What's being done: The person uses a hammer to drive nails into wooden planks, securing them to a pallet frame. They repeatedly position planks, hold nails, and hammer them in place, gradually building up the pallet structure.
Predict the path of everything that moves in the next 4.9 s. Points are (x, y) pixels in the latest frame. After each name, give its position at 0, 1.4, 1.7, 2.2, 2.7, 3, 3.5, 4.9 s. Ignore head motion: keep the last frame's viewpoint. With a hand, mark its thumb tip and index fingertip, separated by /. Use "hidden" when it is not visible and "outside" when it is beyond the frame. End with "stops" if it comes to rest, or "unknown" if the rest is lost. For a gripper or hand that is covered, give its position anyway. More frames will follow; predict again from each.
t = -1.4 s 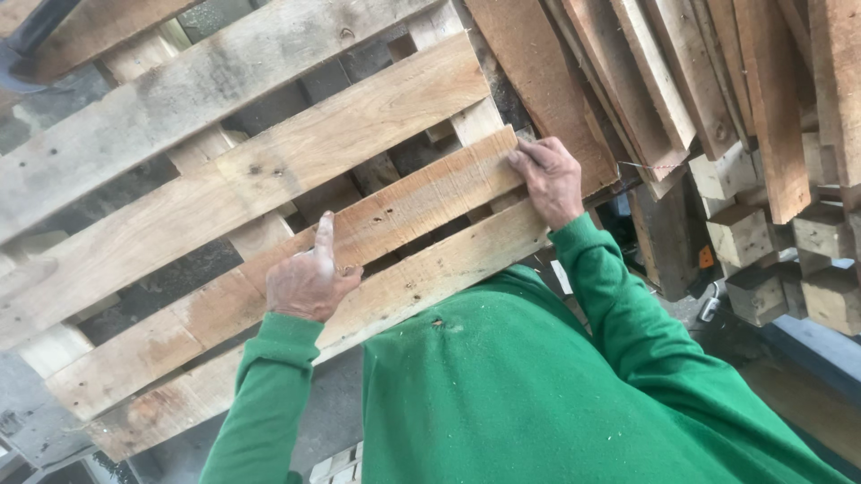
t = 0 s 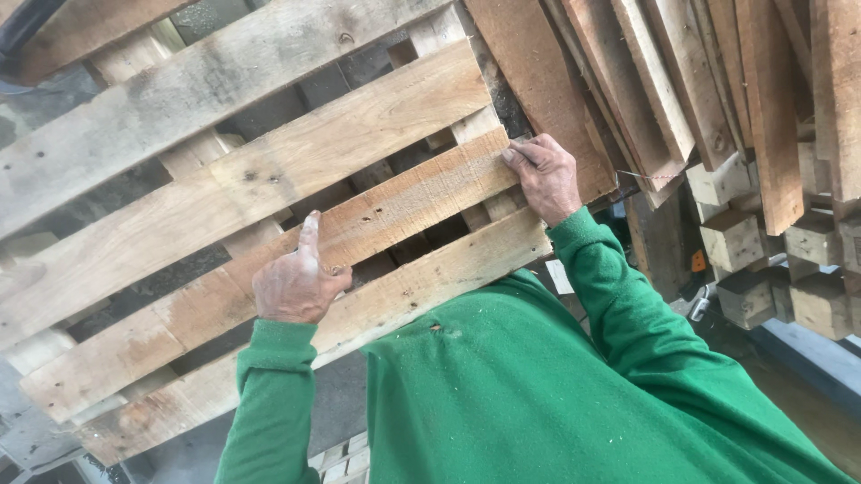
claw hammer with black grip: (22, 27) (22, 27) (22, 27) (22, 27) (22, 27) (22, 27) (50, 21) (533, 123)
orange-brown plank with saw marks: (272, 273) (290, 270) stops
weathered grey plank: (199, 91) (199, 91) (188, 104) (194, 119) (205, 111) stops
bunch of dark nails: hidden hidden hidden hidden hidden (295, 142) (244, 158) hidden
left hand: (354, 270)/(313, 213) (359, 191)/(292, 114) (368, 94)/(302, 45) (355, 79)/outside (325, 50)/(285, 31) (269, 131)/(271, 103) (218, 132)/(218, 126) (471, 33)/(469, 24)
right hand: (505, 153)/(507, 144) (494, 82)/(497, 77) outside outside outside outside outside (539, 187)/(544, 188)

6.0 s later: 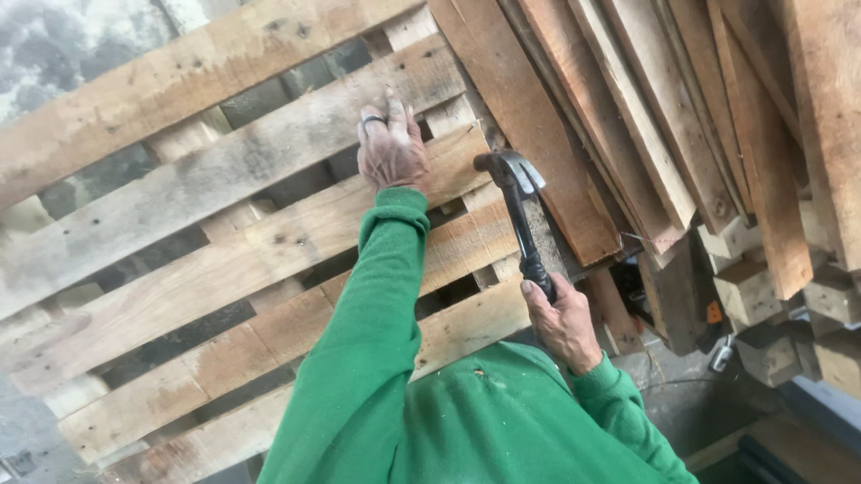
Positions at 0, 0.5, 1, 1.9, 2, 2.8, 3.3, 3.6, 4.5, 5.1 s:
claw hammer with black grip: (522, 226) (675, 230) (528, 256) (538, 246) (538, 244) (765, 293) (811, 257) (546, 166) (525, 170) (510, 135)
left hand: (408, 108)/(387, 87) (410, 111)/(393, 90) (411, 112)/(391, 94) (414, 111)/(395, 95) (414, 111)/(395, 95) (412, 113)/(390, 95) (398, 114)/(368, 95) (380, 105)/(370, 85) (379, 108)/(378, 105) (409, 55)/(409, 57)
right hand: (527, 283)/(528, 286) (609, 304)/(589, 291) (543, 314)/(549, 309) (547, 299)/(555, 305) (549, 301)/(554, 307) (682, 297)/(663, 256) (774, 290)/(715, 224) (544, 220)/(550, 227) (551, 223)/(555, 230) (522, 184)/(525, 195)

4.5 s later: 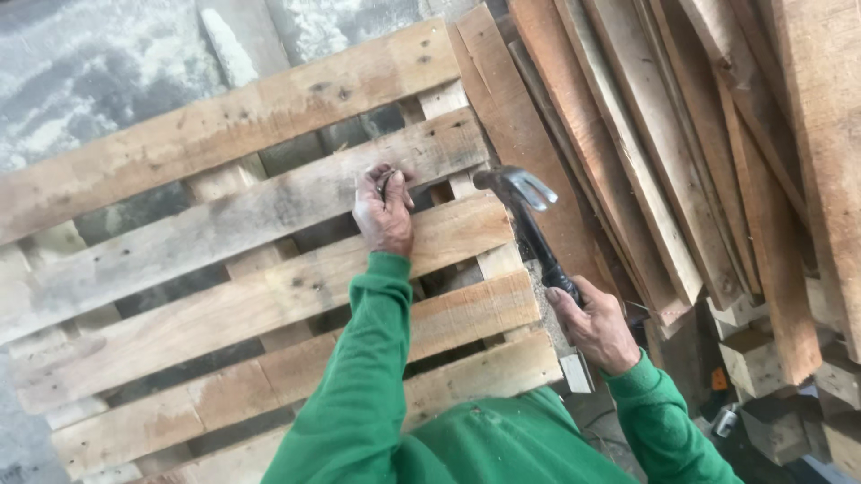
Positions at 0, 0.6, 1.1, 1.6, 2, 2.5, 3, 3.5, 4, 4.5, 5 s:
claw hammer with black grip: (533, 235) (520, 202) (536, 192) (551, 203) (514, 250) (518, 225) (527, 211) (528, 206) (521, 203) (521, 205) (516, 201)
weathered grey plank: (245, 222) (245, 222) (245, 222) (245, 222) (267, 211) (262, 219) (234, 213) (238, 211) (241, 207) (234, 211) (231, 209)
left hand: (399, 171)/(398, 168) (431, 128)/(431, 128) (466, 126)/(464, 116) (470, 156)/(437, 101) (470, 177)/(425, 107) (465, 177)/(418, 113) (441, 134)/(393, 88) (455, 185)/(415, 106) (454, 184)/(417, 107) (452, 184)/(416, 106) (458, 175)/(411, 105)
right hand: (555, 290)/(558, 296) (529, 251)/(531, 260) (535, 249)/(539, 256) (549, 261)/(552, 272) (533, 296)/(541, 289) (529, 271)/(534, 266) (524, 270)/(522, 283) (526, 255)/(526, 268) (523, 257)/(528, 265) (520, 256)/(524, 263) (516, 253)/(521, 256)

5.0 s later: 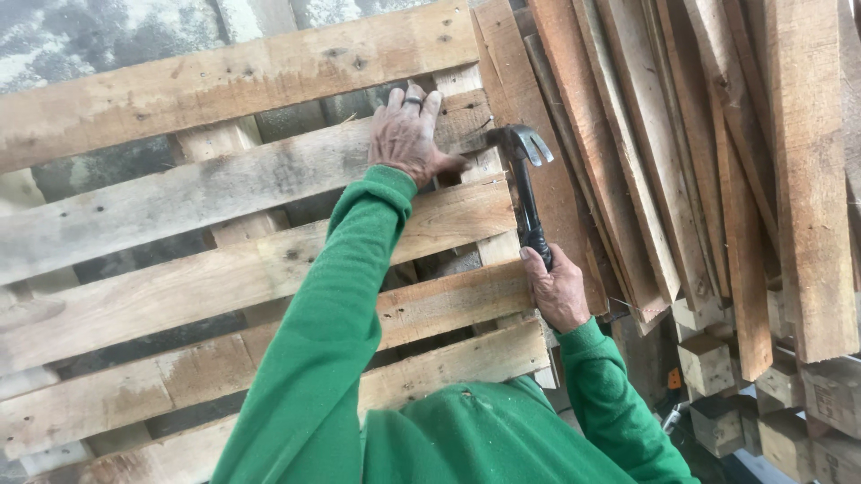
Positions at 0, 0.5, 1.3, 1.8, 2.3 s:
claw hammer with black grip: (526, 202) (530, 209) (784, 293) (808, 254) (578, 172)
left hand: (472, 171)/(428, 95) (471, 166)/(433, 96) (375, 96)/(392, 92) (390, 92)/(391, 90) (382, 78)/(379, 83)
right hand: (524, 252)/(526, 256) (526, 253)/(528, 260) (745, 307)/(676, 261) (739, 260)/(697, 238) (556, 229)/(552, 241)

